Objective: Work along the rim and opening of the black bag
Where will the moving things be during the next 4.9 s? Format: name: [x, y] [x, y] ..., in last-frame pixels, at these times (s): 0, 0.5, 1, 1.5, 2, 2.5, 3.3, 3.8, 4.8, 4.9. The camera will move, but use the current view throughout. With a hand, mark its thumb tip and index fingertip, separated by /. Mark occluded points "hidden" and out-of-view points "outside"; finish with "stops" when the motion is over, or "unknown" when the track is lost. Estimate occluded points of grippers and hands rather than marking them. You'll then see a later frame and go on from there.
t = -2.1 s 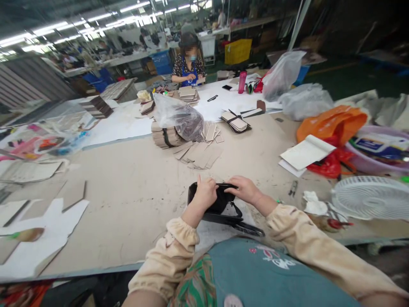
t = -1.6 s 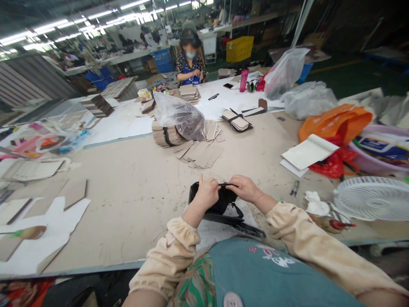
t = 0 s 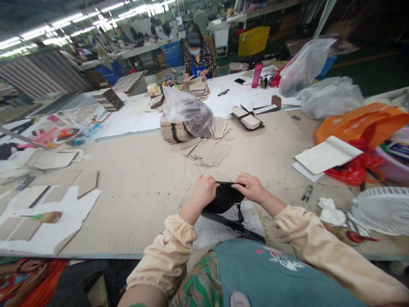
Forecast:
left hand: [218, 184]/[215, 187] [217, 184]/[215, 187] [217, 184]/[215, 188] [211, 187]/[208, 189] [209, 182]/[206, 186] [209, 184]/[206, 186] [210, 184]/[207, 186] [210, 185]/[208, 187] [205, 182]/[203, 184] [205, 182]/[203, 184]
right hand: [232, 185]/[235, 188] [232, 186]/[235, 190] [225, 191]/[227, 186] [223, 185]/[229, 188] [223, 185]/[230, 189] [222, 189]/[227, 190] [225, 188]/[230, 191] [215, 188]/[218, 187] [215, 184]/[221, 187] [215, 184]/[220, 187]

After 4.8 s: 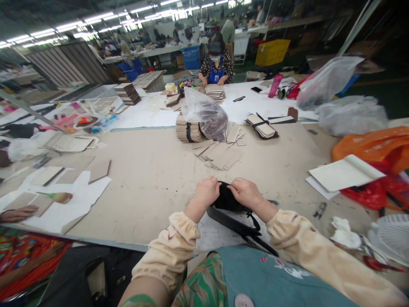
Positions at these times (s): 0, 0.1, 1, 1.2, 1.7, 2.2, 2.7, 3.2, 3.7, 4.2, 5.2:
black handbag with straps: [230, 205] [230, 205] [234, 214] [234, 213] [229, 202] [240, 215] [239, 215] [239, 215] [237, 216] [237, 214] [231, 214]
left hand: [220, 183]/[216, 186] [220, 183]/[216, 185] [224, 190]/[221, 185] [224, 204]/[211, 184] [205, 182]/[209, 164] [220, 195]/[227, 187] [230, 187]/[227, 186] [234, 184]/[229, 182] [234, 183]/[230, 181] [230, 183]/[229, 182] [211, 187]/[207, 192]
right hand: [229, 186]/[234, 191] [229, 187]/[234, 191] [227, 188]/[228, 190] [225, 187]/[227, 190] [230, 182]/[233, 183] [238, 194]/[240, 195] [239, 192]/[242, 195] [241, 190]/[246, 196] [239, 190]/[246, 198] [234, 184]/[240, 187] [233, 185]/[236, 190]

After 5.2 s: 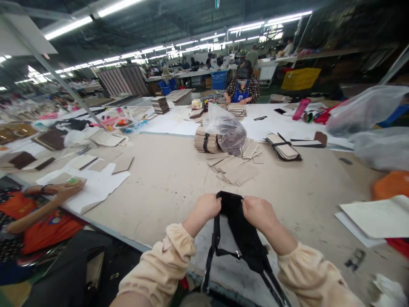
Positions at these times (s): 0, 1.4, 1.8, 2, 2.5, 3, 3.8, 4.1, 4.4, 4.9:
black handbag with straps: [238, 232] [236, 294] [233, 289] [236, 296] [237, 292] [236, 293] [244, 298] stops
left hand: [220, 198]/[215, 202] [224, 244]/[218, 239] [223, 246]/[220, 236] [230, 256]/[231, 249] [233, 247]/[232, 245] [237, 249]/[236, 247] [237, 243]/[232, 239] stops
right hand: [243, 200]/[246, 206] [254, 250]/[258, 249] [247, 247]/[255, 246] [246, 248]/[254, 246] [247, 248]/[254, 246] [245, 249]/[254, 249] [247, 253]/[256, 253] [247, 249]/[245, 237] [245, 246]/[245, 242] [247, 244]/[248, 243]

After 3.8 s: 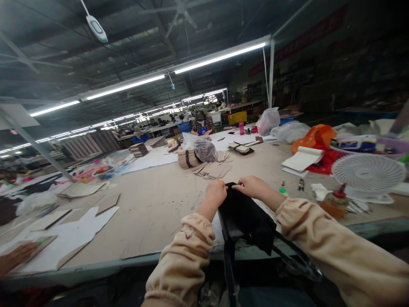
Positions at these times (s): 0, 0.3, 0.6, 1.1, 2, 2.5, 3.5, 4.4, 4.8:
right hand: [233, 186]/[240, 189] [233, 188]/[230, 183] [232, 187]/[232, 187] [232, 185]/[233, 187] [230, 186]/[234, 186] [230, 185]/[234, 185] [231, 185]/[233, 186] stops

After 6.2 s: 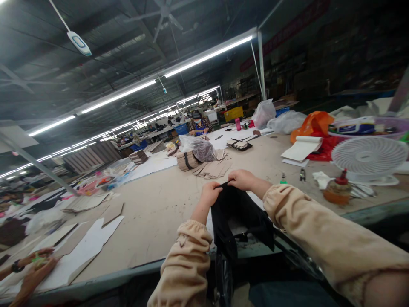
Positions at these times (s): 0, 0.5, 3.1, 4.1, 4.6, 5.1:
black handbag with straps: [240, 218] [242, 217] [244, 216] [241, 218] [229, 198] [221, 214]
left hand: [221, 190]/[222, 187] [223, 188]/[222, 186] [219, 189]/[218, 192] [235, 286]/[215, 250] [250, 235]/[248, 227] [256, 271]/[258, 275]
right hand: [229, 184]/[229, 183] [228, 183]/[229, 183] [229, 183]/[234, 180] [296, 263]/[285, 269] [238, 237]/[233, 225] [224, 262]/[220, 239]

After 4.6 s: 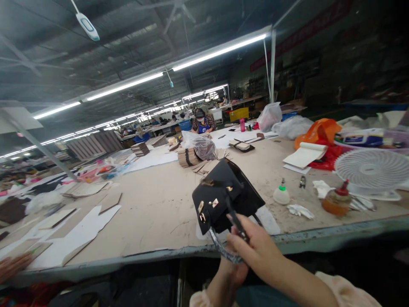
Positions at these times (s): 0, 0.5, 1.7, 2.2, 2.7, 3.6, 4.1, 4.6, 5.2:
black handbag with straps: [226, 198] [217, 212] [216, 218] [216, 220] [222, 223] [219, 222] stops
left hand: [244, 236]/[242, 228] [246, 271]/[248, 275] [189, 233]/[191, 218] [203, 215]/[200, 205] [200, 216]/[201, 207] [202, 218]/[201, 208] [201, 217]/[200, 207] [199, 218]/[198, 209] [199, 219]/[199, 211]
right hand: [231, 237]/[227, 225] [215, 259]/[213, 237] [251, 256]/[244, 225] [226, 214]/[221, 208] [209, 214]/[210, 213] [199, 213]/[201, 215] [201, 217]/[194, 218] [199, 214]/[200, 215] [198, 215]/[199, 217]

